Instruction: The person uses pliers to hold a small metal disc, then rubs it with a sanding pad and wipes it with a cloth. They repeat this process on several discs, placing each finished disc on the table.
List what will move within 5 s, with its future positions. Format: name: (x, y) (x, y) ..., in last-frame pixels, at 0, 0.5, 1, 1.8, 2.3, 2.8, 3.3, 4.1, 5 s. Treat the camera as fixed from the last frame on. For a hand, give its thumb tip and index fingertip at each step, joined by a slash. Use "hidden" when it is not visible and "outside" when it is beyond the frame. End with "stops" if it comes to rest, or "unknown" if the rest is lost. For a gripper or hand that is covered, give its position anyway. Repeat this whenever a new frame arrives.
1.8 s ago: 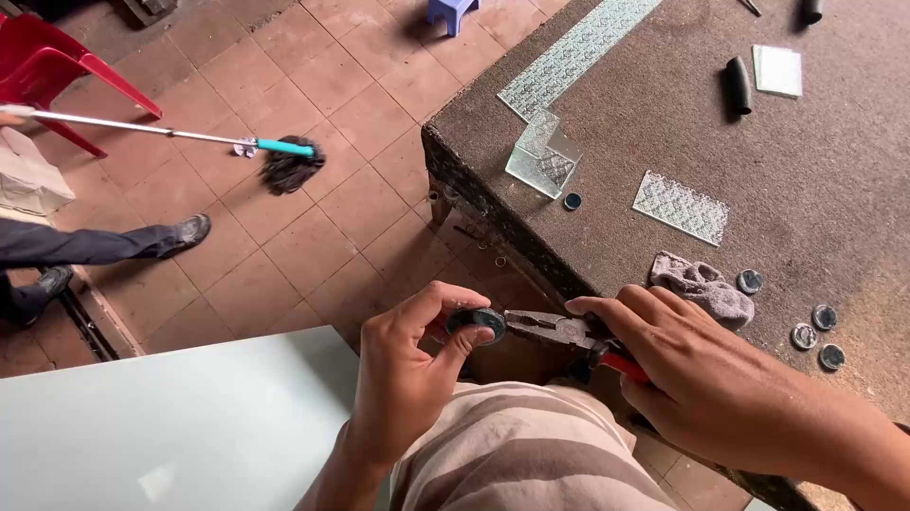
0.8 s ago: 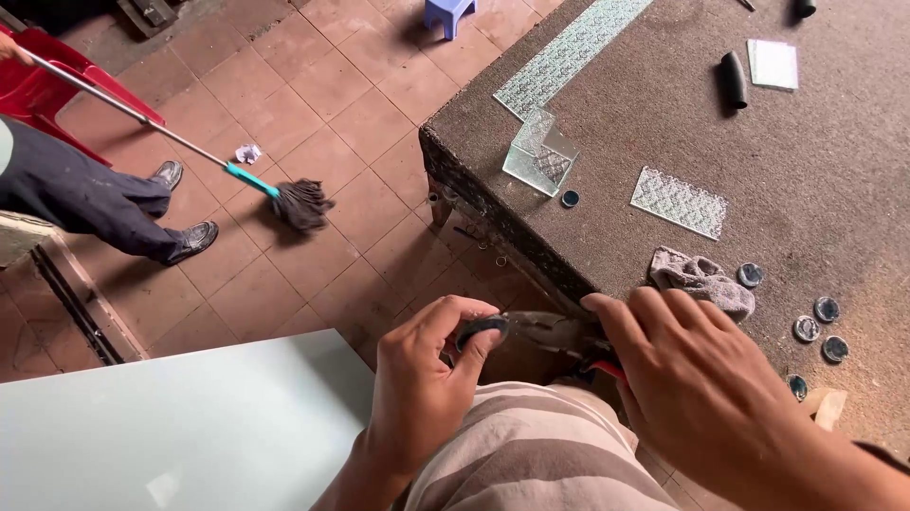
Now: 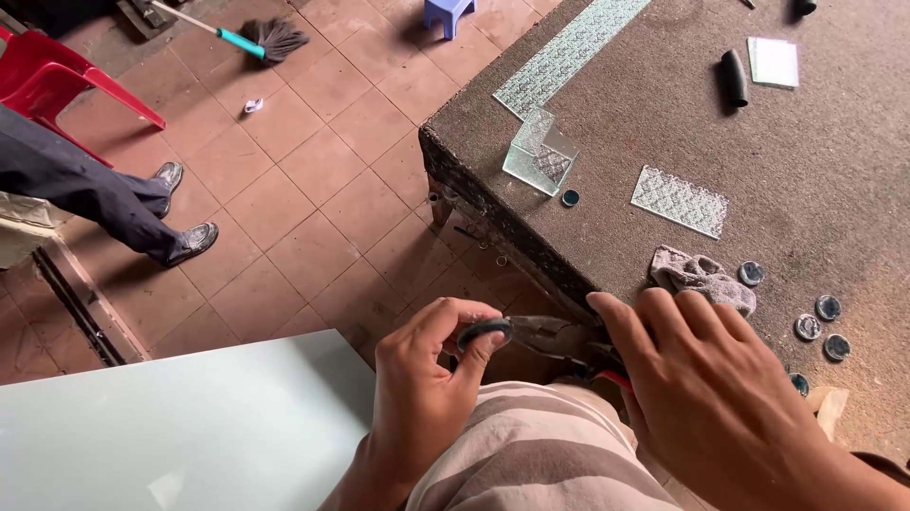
small dark round disc: (485, 334) (479, 330) (494, 341) (482, 325) (487, 312) (495, 306) (514, 328) (500, 331) (732, 280)
red-handled pliers: (586, 346) (645, 313) (620, 347) (620, 330) (602, 334) (633, 354) (602, 375) (650, 358) (779, 360)
tan folded sanding pad: (828, 412) (828, 412) (828, 412) (828, 412) (828, 412) (828, 412) (828, 412) (828, 412) (845, 404)
left hand: (499, 329)/(496, 324) (496, 333)/(474, 313) (518, 344)/(497, 319) (501, 324)/(483, 312) (489, 308)/(476, 279) (491, 299)/(479, 285) (518, 326)/(499, 309) (501, 330)/(489, 312) (743, 283)/(735, 288)
right hand: (616, 367)/(597, 298) (654, 344)/(638, 302) (650, 370)/(598, 322) (644, 351)/(619, 319) (585, 356)/(581, 366) (605, 362)/(603, 368) (582, 400)/(575, 409) (643, 376)/(633, 382) (838, 401)/(837, 409)

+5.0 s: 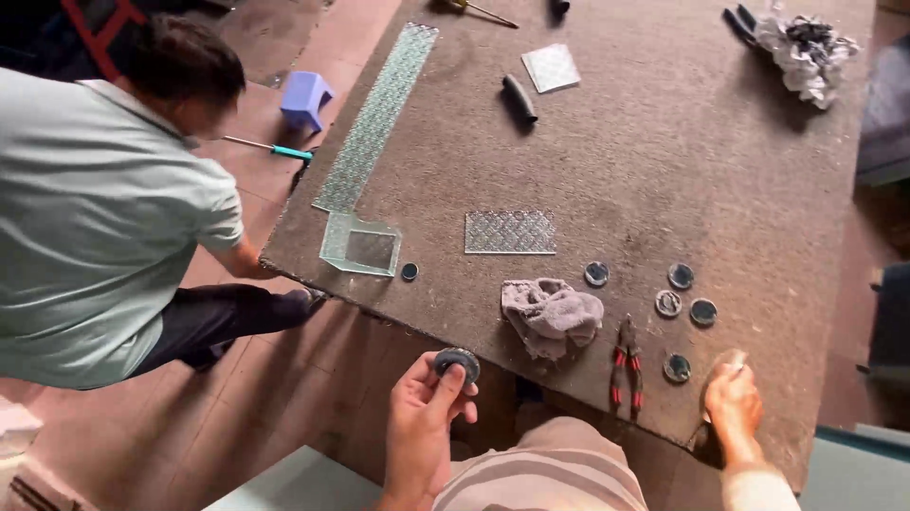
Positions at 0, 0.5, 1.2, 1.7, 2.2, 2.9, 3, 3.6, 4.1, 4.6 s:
small dark round disc: (456, 366) (464, 358) (382, 413) (371, 426) (382, 425) (379, 432) (379, 433) (378, 442) (377, 449) (338, 458)
tan folded sanding pad: (728, 372) (489, 344) (398, 405) (344, 424) (382, 391) (325, 470) (368, 408) (365, 446) (391, 417) (438, 400)
left hand: (464, 366)/(465, 371) (472, 354)/(464, 373) (397, 413)/(393, 425) (384, 422)/(381, 441) (395, 427)/(394, 441) (357, 427)/(355, 463) (374, 437)/(382, 437) (363, 448)/(384, 428) (360, 461)/(379, 437) (354, 465)/(346, 455)
right hand: (729, 366)/(739, 370) (520, 339)/(495, 301) (450, 409)/(434, 353) (413, 420)/(386, 355) (442, 392)/(417, 345) (388, 486)/(375, 391) (415, 402)/(403, 343) (416, 438)/(401, 379) (430, 404)/(416, 353) (478, 379)/(453, 339)

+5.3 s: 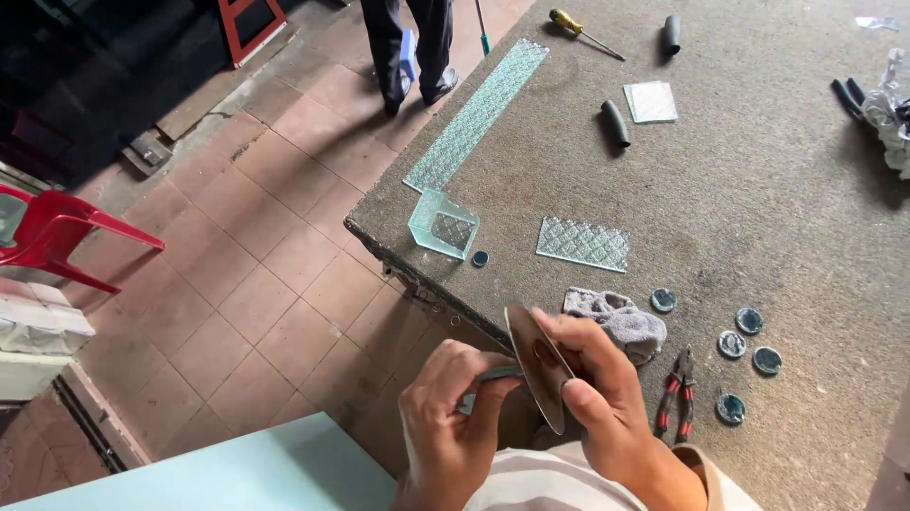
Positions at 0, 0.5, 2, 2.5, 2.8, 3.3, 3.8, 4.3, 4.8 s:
small dark round disc: (498, 373) (524, 379) (517, 365) (516, 360) (516, 357) (489, 335) (523, 350) (533, 344) (545, 345)
tan folded sanding pad: (539, 366) (552, 343) (535, 334) (529, 332) (536, 320) (566, 338) (572, 334) (587, 312) (602, 310)
left hand: (512, 366)/(516, 373) (505, 374)/(523, 367) (490, 361)/(516, 349) (506, 345)/(521, 342) (510, 347)/(525, 347) (498, 336)/(480, 317) (539, 353)/(527, 365) (544, 346)/(518, 372) (559, 347)/(540, 369)
right hand: (576, 385)/(540, 324) (562, 350)/(549, 308) (549, 335)/(528, 305) (559, 367)/(524, 314) (545, 311)/(529, 284) (598, 331)/(560, 306) (618, 337)/(584, 303) (630, 324)/(592, 284) (641, 329)/(603, 288)

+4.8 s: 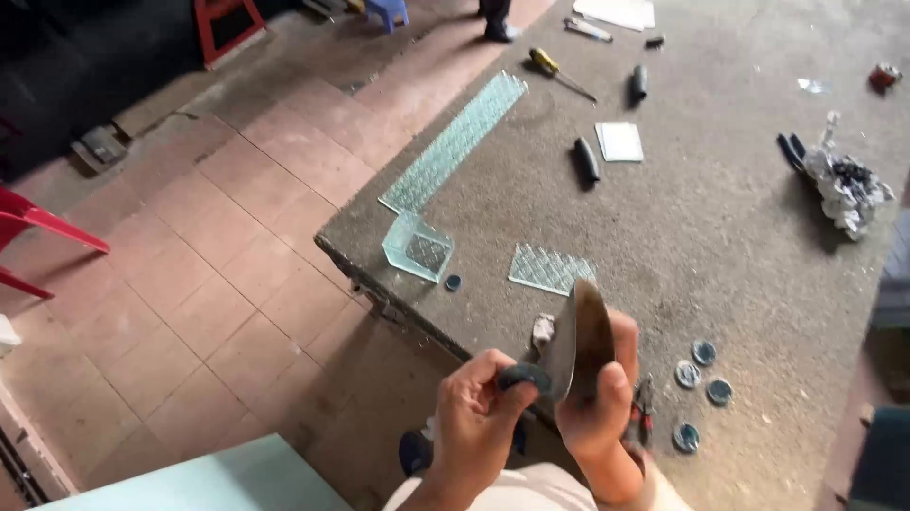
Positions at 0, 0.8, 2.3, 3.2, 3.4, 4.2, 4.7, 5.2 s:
small dark round disc: (525, 379) (537, 381) (524, 365) (544, 374) (544, 379) (560, 399) (525, 363) (551, 393)
tan folded sanding pad: (580, 345) (580, 373) (579, 387) (566, 405) (570, 406) (591, 403) (603, 383) (594, 388)
left hand: (538, 382)/(518, 403) (548, 381)/(532, 393) (540, 381)/(519, 366) (549, 370)/(546, 376) (547, 374)/(543, 383) (564, 395)/(564, 397) (545, 374)/(532, 364) (557, 393)/(568, 386)
right hand: (618, 367)/(581, 323) (601, 420)/(593, 355) (613, 396)/(579, 358) (603, 418)/(577, 370) (616, 428)/(603, 372) (615, 449)/(608, 369) (625, 412)/(610, 360) (604, 433)/(607, 362)

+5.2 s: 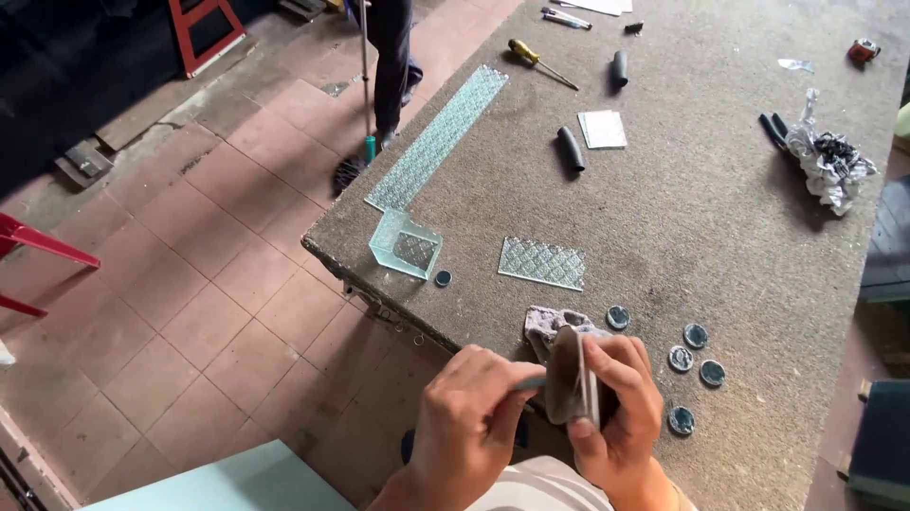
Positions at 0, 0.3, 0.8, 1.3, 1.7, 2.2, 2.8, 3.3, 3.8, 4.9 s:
small dark round disc: (528, 383) (529, 387) (532, 393) (518, 411) (524, 412) (523, 415) (502, 354) (511, 357) (513, 373) (535, 386)
tan folded sanding pad: (572, 376) (558, 417) (563, 394) (561, 398) (571, 454) (574, 359) (578, 364) (557, 386) (570, 395) (585, 367)
left hand: (532, 383)/(545, 376) (519, 379)/(524, 384) (509, 386)/(528, 391) (512, 421)/(514, 412) (526, 411)/(525, 411) (512, 427)/(518, 414) (508, 354)/(511, 352) (519, 356)/(520, 346) (522, 383)/(503, 358) (550, 383)/(540, 397)
right hand: (582, 421)/(585, 350) (581, 470)/(559, 372) (595, 426)/(565, 362) (574, 434)/(551, 371) (593, 504)/(563, 415) (578, 385)/(566, 330) (610, 371)/(578, 336) (589, 387)/(549, 353) (608, 407)/(560, 355) (628, 394)/(588, 347)

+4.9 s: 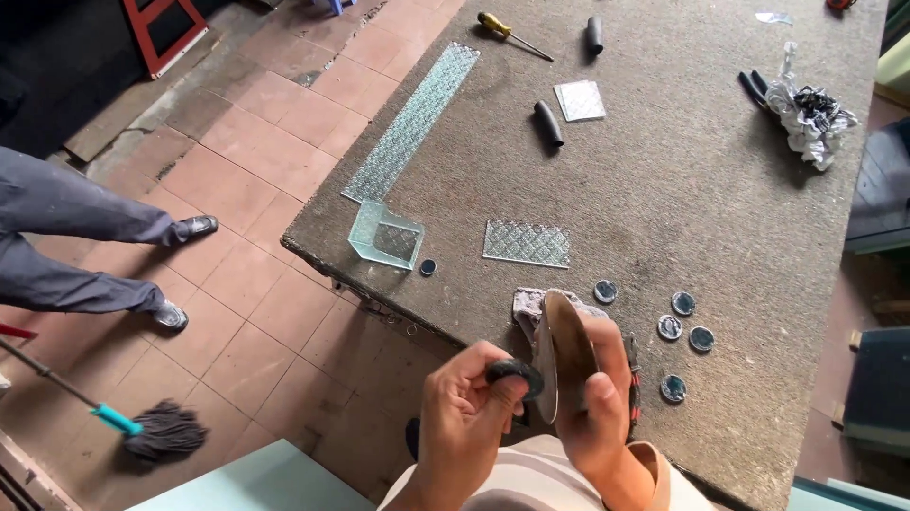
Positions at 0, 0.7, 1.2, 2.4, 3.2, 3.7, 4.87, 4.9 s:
small dark round disc: (515, 378) (528, 381) (505, 361) (511, 364) (473, 356) (469, 350) (495, 349) (507, 370)
tan folded sanding pad: (563, 355) (572, 345) (548, 367) (559, 375) (551, 358) (525, 381) (536, 375) (543, 369)
left hand: (528, 374)/(520, 388) (538, 386)/(533, 392) (515, 369)/(510, 375) (526, 363)/(510, 378) (488, 359)/(468, 349) (478, 342)/(478, 349) (520, 362)/(509, 374) (521, 364)/(511, 377)
right hand: (606, 380)/(567, 334) (616, 367)/(574, 320) (586, 401)/(565, 338) (586, 400)/(561, 335) (584, 366)/(550, 326) (562, 381)/(519, 348) (582, 371)/(559, 334) (582, 373)/(555, 340)

